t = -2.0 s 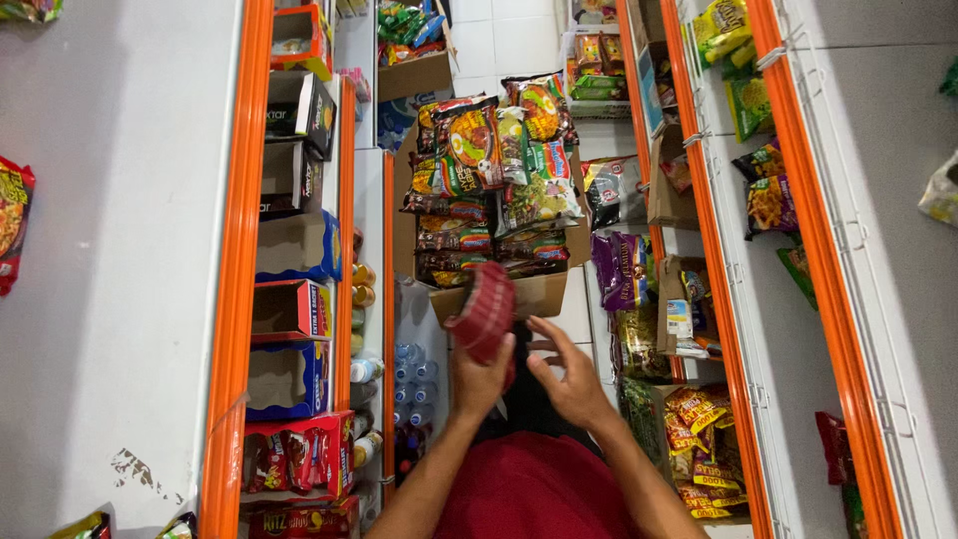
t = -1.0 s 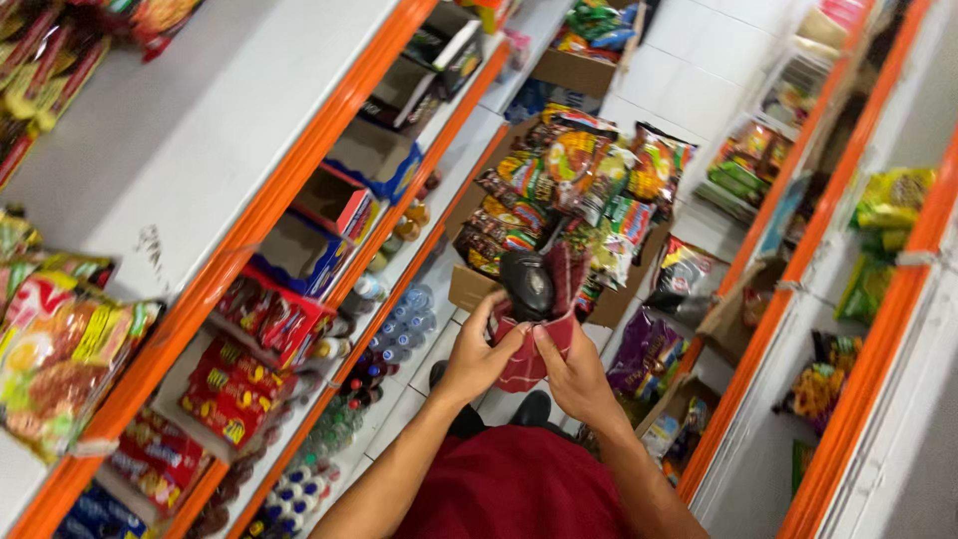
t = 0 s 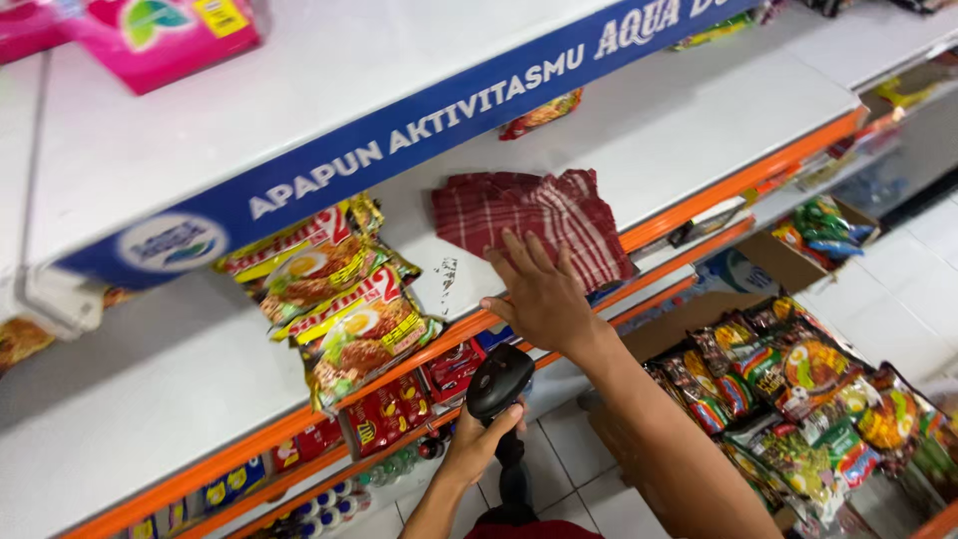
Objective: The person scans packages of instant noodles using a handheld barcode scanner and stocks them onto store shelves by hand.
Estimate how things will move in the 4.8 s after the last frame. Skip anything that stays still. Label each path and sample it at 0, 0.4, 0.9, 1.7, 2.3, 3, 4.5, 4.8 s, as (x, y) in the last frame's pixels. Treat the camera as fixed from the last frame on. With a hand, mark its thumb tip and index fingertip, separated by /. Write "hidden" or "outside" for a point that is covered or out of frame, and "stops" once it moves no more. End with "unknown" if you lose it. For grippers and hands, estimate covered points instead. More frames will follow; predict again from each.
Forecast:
black handheld barcode scanner: (498, 385) (546, 371) (746, 417) (848, 371) (734, 360) (655, 425) (669, 363) (680, 364)
dark brown Indomie noodle packet: (810, 371) (810, 371) (810, 371) (731, 323) (709, 438) (556, 456) (587, 413) (581, 404)
left hand: (518, 410)/(519, 391) (546, 405)/(563, 388) (754, 469)/(750, 423) (685, 358)/(685, 353) (622, 447)/(639, 426) (535, 474)/(523, 441) (566, 438)/(545, 408) (570, 435)/(542, 404)
right hand: (486, 304)/(491, 246) (631, 357)/(634, 337) (716, 458)/(741, 410) (833, 397)/(831, 395) (711, 403)/(708, 380) (611, 462)/(615, 437) (636, 412)/(643, 370) (651, 401)/(657, 366)

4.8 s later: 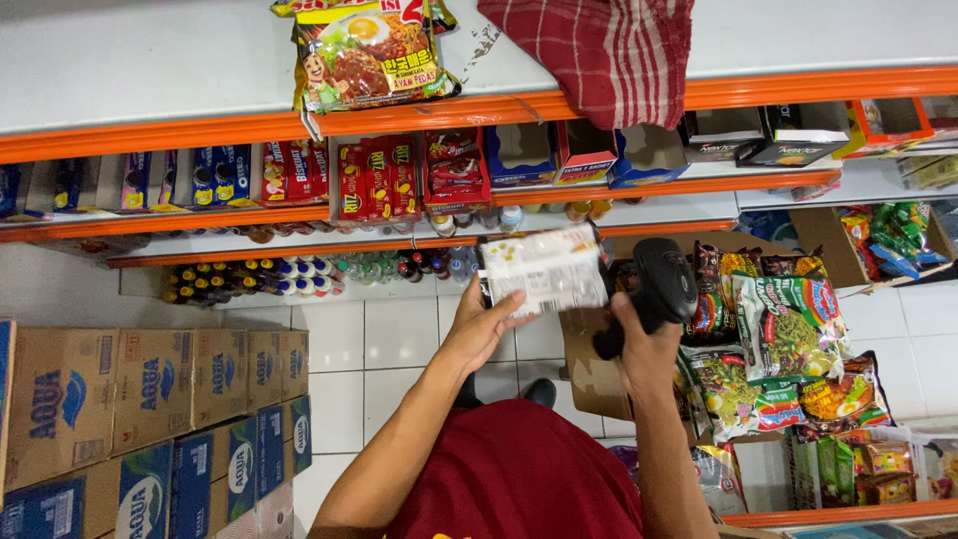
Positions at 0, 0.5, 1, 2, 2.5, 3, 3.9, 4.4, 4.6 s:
black handheld barcode scanner: (659, 284) (576, 341) (568, 343) (609, 328) (670, 316) (723, 355) (707, 375) (693, 391) (683, 398)
dark brown Indomie noodle packet: (542, 271) (521, 253) (522, 253) (524, 264) (590, 317) (608, 328) (583, 349) (566, 362) (565, 358)
left hand: (522, 297)/(512, 264) (507, 276)/(495, 249) (506, 278)/(494, 251) (511, 292)/(499, 260) (558, 354)/(566, 301) (566, 285)/(575, 294) (541, 280)/(539, 291) stops
right hand: (611, 304)/(637, 277) (558, 366)/(567, 360) (549, 367)/(560, 356) (567, 346)/(568, 349) (615, 340)/(638, 317) (668, 357)/(695, 340) (643, 375)/(674, 364) (641, 382)/(665, 374) (636, 387)/(655, 377)

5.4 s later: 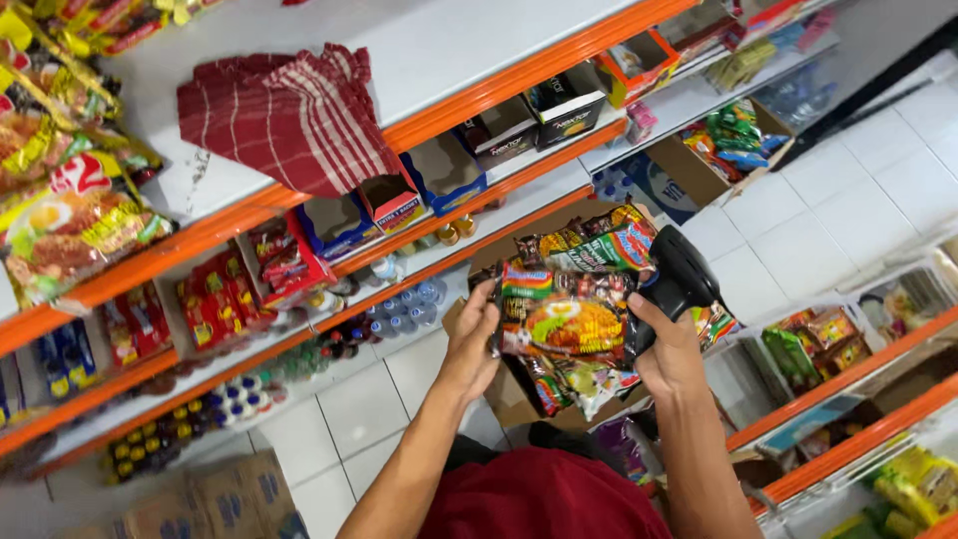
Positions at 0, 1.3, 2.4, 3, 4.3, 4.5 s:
black handheld barcode scanner: (680, 274) (703, 189) (738, 167) (789, 91) (877, 7) outside
dark brown Indomie noodle packet: (566, 314) (614, 250) (652, 237) (716, 169) (799, 56) (834, 19)
left hand: (485, 300)/(504, 284) (576, 270)/(575, 258) (606, 251)/(603, 237) (682, 194)/(679, 192) (797, 45)/(748, 47) (825, 18)/(783, 12)
right hand: (633, 301)/(646, 279) (683, 223)/(664, 205) (718, 203)/(704, 188) (775, 133)/(758, 116) (861, 49)/(845, 28) (879, 21)/outside

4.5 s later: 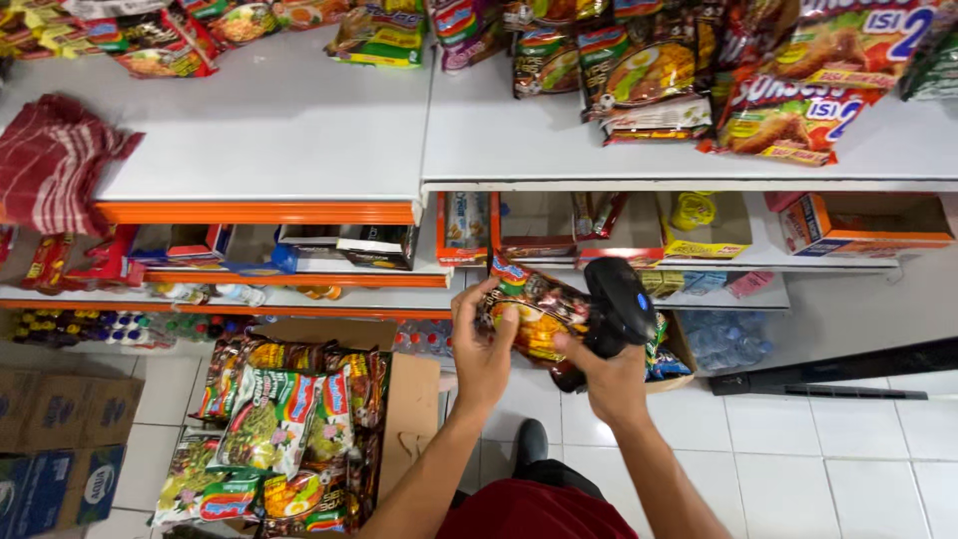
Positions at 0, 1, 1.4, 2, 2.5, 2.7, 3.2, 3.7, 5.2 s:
black handheld barcode scanner: (617, 304) (625, 181) (628, 157) (687, 126) (681, 135) (672, 141) (663, 149) (696, 117) (663, 142)
dark brown Indomie noodle packet: (536, 311) (516, 168) (529, 146) (528, 148) (543, 146) (538, 150) (557, 136) (538, 133) (557, 115)
dark brown Indomie noodle packet: (644, 67) (644, 67) (644, 67) (661, 74) (677, 70) (677, 70) (677, 70) (676, 55) outside
left hand: (513, 307)/(493, 279) (492, 174)/(483, 151) (526, 173)/(499, 134) (622, 147)/(613, 88) (562, 173)/(548, 119) (544, 200)/(538, 142) (551, 171)/(545, 138) (647, 107)/(613, 60) (558, 180)/(545, 141)
right hand: (559, 339)/(590, 289) (606, 210)/(628, 196) (629, 193)/(643, 162) (672, 166)/(681, 129) (675, 171)/(693, 125) (668, 171)/(694, 146) (673, 194)/(694, 147) (676, 155)/(697, 136) (688, 165)/(695, 141)

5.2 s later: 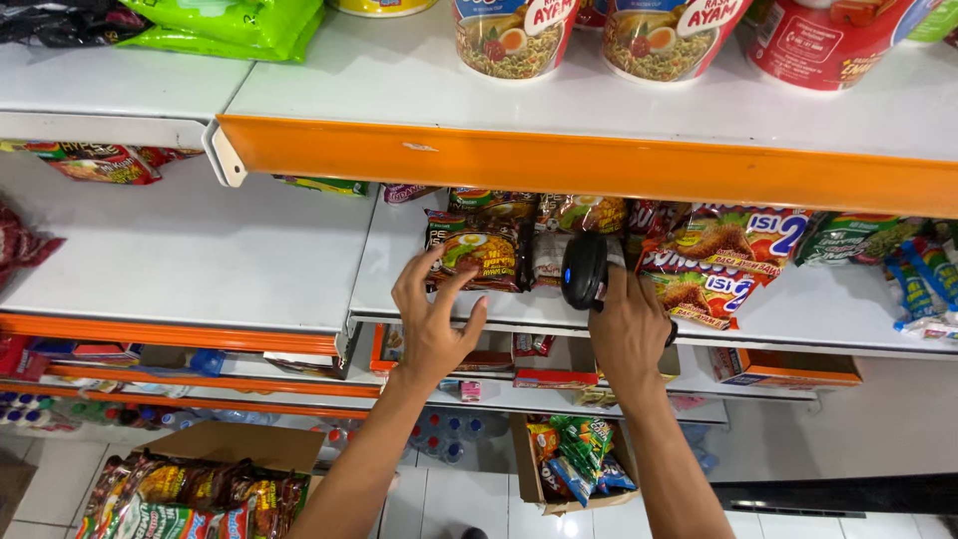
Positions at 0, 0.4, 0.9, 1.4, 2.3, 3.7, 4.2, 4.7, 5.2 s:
black handheld barcode scanner: (585, 271) (587, 272) (600, 240) (662, 269) (618, 292) (603, 337) (394, 455) (339, 460) (310, 508)
dark brown Indomie noodle packet: (477, 252) (481, 252) (486, 233) stops
dark brown Indomie noodle packet: (581, 214) (581, 214) (581, 214) (581, 214) (610, 218) (595, 220) stops
dark brown Indomie noodle packet: (554, 258) (554, 258) (565, 280) (584, 251) (590, 272) stops
left hand: (485, 298)/(470, 267) (485, 286)/(481, 255) (550, 306)/(534, 266) (563, 257)/(544, 211) (577, 244)/(586, 227) (488, 379)/(485, 352) (309, 511)/(311, 502) (125, 511)/(124, 499) (169, 519)/(168, 505)
right hand: (608, 294)/(612, 276) (611, 281)/(613, 271) (619, 269)/(632, 239) (632, 291)/(646, 267) (619, 313)/(640, 291) (575, 351)/(592, 326) (383, 477)/(392, 457) (323, 484)/(337, 457) outside/(311, 503)

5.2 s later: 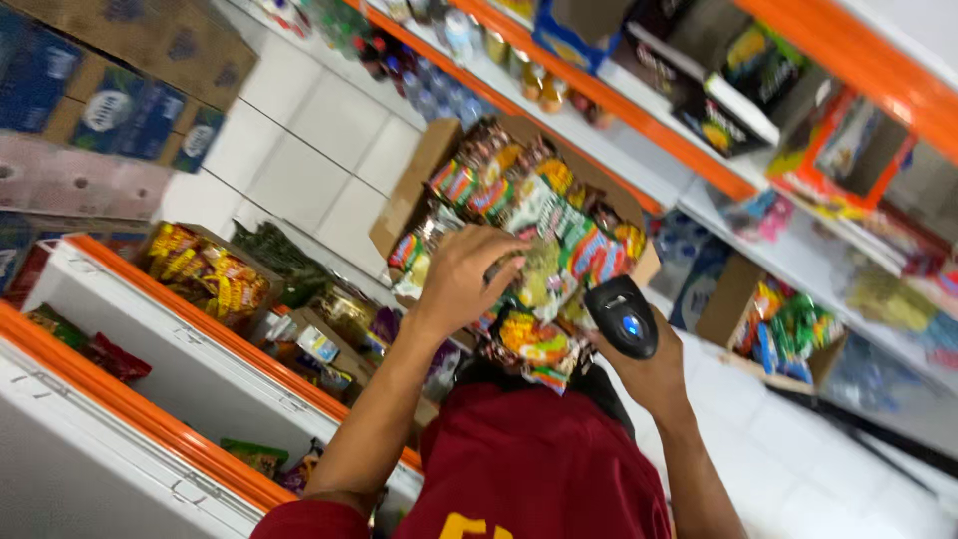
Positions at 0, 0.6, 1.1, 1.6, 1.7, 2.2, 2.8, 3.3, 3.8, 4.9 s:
black handheld barcode scanner: (621, 316) (597, 326) (698, 324) (752, 317) (772, 326) (887, 354) outside (893, 393) (954, 388) outside
dark brown Indomie noodle packet: (534, 346) (525, 343) (602, 364) (679, 345) (677, 314) (802, 345) (899, 358) (888, 307) (951, 337) outside
left hand: (520, 262)/(521, 248) (519, 289)/(529, 268) (530, 281)/(544, 266) (618, 343)/(640, 291) (624, 319)/(619, 309) (717, 332)/(704, 319) (793, 345)/(777, 315) (813, 307)/(800, 278) (862, 341)/(851, 302) outside
right hand: (592, 334)/(617, 310) (568, 355)/(582, 322) (646, 354)/(662, 322) (720, 338)/(714, 308) (734, 348)/(738, 311) (822, 360)/(849, 346) (917, 376)/(937, 361) (869, 415)/(856, 407) (904, 399)/(900, 377) outside

